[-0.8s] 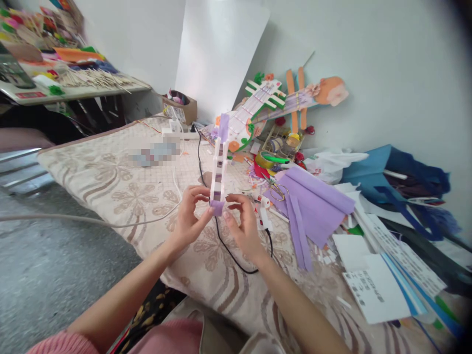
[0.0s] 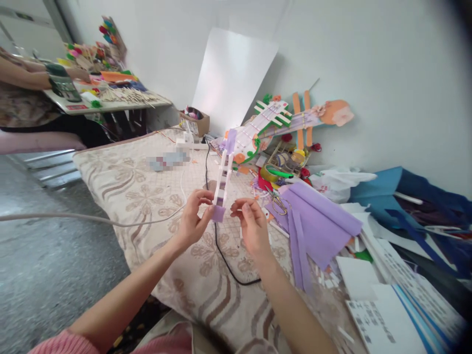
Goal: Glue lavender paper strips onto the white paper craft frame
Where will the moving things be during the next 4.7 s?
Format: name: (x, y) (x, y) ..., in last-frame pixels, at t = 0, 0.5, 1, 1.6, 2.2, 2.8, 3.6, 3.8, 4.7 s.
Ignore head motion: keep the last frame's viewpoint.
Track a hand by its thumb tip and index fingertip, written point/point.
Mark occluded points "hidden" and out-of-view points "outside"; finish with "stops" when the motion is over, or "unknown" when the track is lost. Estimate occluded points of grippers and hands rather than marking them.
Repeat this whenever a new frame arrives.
left hand: (212, 206)/(213, 196) (212, 204)/(220, 192) (216, 208)/(226, 199) (219, 216)/(222, 198) (211, 209)/(223, 200) (216, 214)/(224, 196) (208, 200)/(213, 194) (196, 193)/(201, 206) (217, 211)/(224, 197)
right hand: (243, 205)/(236, 206) (248, 207)/(242, 220) (251, 206)/(246, 224) (245, 208)/(240, 217) (235, 211)/(230, 215) (238, 211)/(231, 215) (231, 218)/(226, 203) stops

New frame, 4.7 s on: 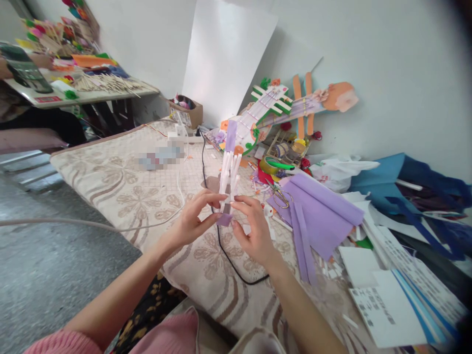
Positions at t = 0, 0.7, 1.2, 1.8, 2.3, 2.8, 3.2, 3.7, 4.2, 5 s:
left hand: (220, 214)/(227, 199) (225, 218)/(229, 199) (221, 214)/(229, 201) (221, 221)/(216, 207) (221, 215)/(218, 208) (222, 217)/(217, 206) (224, 215)/(219, 204) (209, 202)/(213, 210) (215, 165)/(220, 169) (225, 222)/(228, 198)

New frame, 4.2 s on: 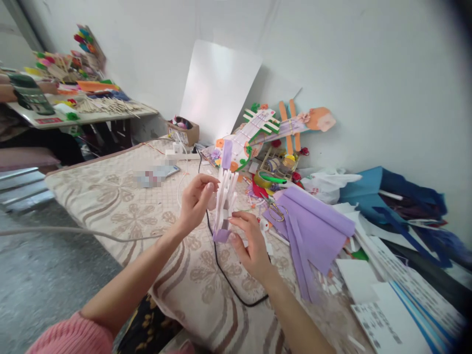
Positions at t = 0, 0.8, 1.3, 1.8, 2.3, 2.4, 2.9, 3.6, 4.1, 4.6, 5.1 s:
left hand: (212, 183)/(217, 186) (222, 238)/(225, 214) (220, 230)/(228, 216) (219, 240)/(225, 213) (214, 228)/(221, 207) (210, 225)/(214, 204) (218, 239)/(220, 207) (219, 236)/(223, 214) (212, 230)/(221, 214) (223, 237)/(222, 214) (218, 227)/(220, 213)
right hand: (234, 235)/(228, 221) (231, 238)/(228, 221) (237, 233)/(230, 221) (227, 239)/(228, 220) (236, 236)/(230, 222) (237, 235)/(229, 222) (224, 244)/(228, 220) (228, 239)/(228, 220) (235, 237)/(228, 220) (253, 236)/(248, 217) (287, 252)/(280, 246)

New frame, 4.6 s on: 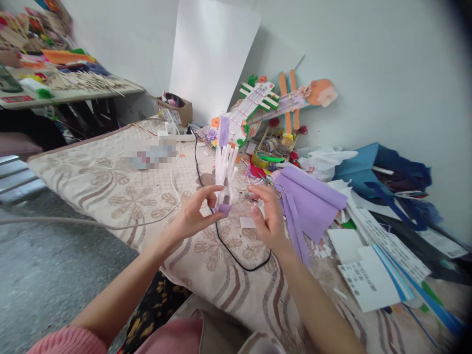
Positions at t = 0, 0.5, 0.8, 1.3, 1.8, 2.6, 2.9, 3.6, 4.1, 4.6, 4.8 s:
long lavender paper strip: (299, 228) (299, 228) (299, 228) (299, 228) (299, 228) (300, 227) (305, 219) (286, 174) (278, 126) (313, 134) (271, 289)
left hand: (224, 212)/(222, 190) (218, 204)/(220, 189) (218, 203)/(221, 189) (219, 203)/(221, 188) (217, 192)/(224, 191) (218, 195)/(223, 190) (216, 195)/(220, 190) (215, 200)/(222, 190) (224, 206)/(224, 190) (218, 201)/(222, 190) (214, 199)/(221, 191)
right hand: (253, 209)/(249, 191) (285, 223)/(278, 219) (263, 218)/(264, 212) (257, 218)/(258, 216) (273, 216)/(272, 225) (298, 235)/(306, 239) (304, 228)/(312, 234) (265, 202)/(268, 203) (235, 191)/(238, 194) (241, 194)/(241, 198) (247, 233)/(238, 234)

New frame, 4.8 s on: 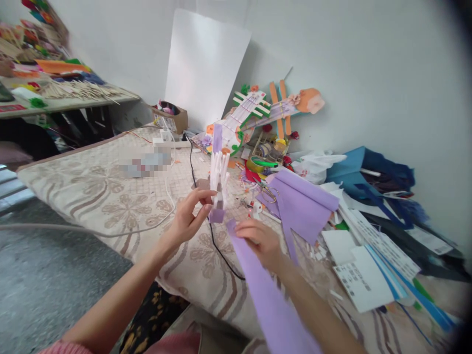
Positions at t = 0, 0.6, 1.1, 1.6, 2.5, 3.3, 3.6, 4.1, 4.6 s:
long lavender paper strip: (264, 293) (235, 294) (234, 286) stops
white hot glue gun with black cord: (257, 210) (257, 210) (259, 215) (263, 204) (242, 243) (243, 243) (246, 244) (242, 246) (237, 241)
left hand: (209, 205)/(215, 197) (211, 206)/(217, 195) (212, 208)/(216, 194) (221, 218)/(218, 195) (217, 216)/(218, 195) stops
right hand: (241, 237)/(233, 239) (237, 261)/(231, 255) (255, 231)/(260, 221) (256, 214)/(258, 220) (249, 259)/(246, 255) (249, 257)/(251, 259) (252, 259)/(256, 262) (251, 258)/(251, 261) (245, 255)/(246, 257)

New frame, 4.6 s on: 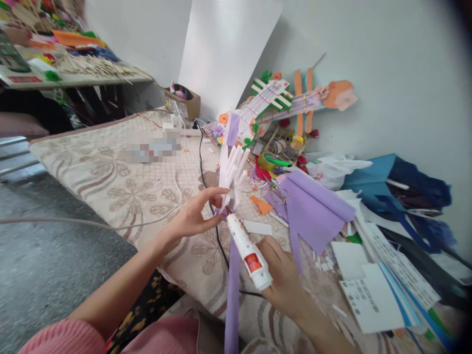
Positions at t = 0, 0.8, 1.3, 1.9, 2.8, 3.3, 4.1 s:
white hot glue gun with black cord: (248, 252) (250, 252) (258, 256) (266, 250) (272, 238) (276, 231) (278, 228)
right hand: (252, 262)/(252, 263) (251, 262)/(254, 269) (259, 267)/(261, 275) (262, 261)/(268, 270) (264, 257)/(270, 268) (269, 250)/(269, 250) (272, 250)/(270, 253)

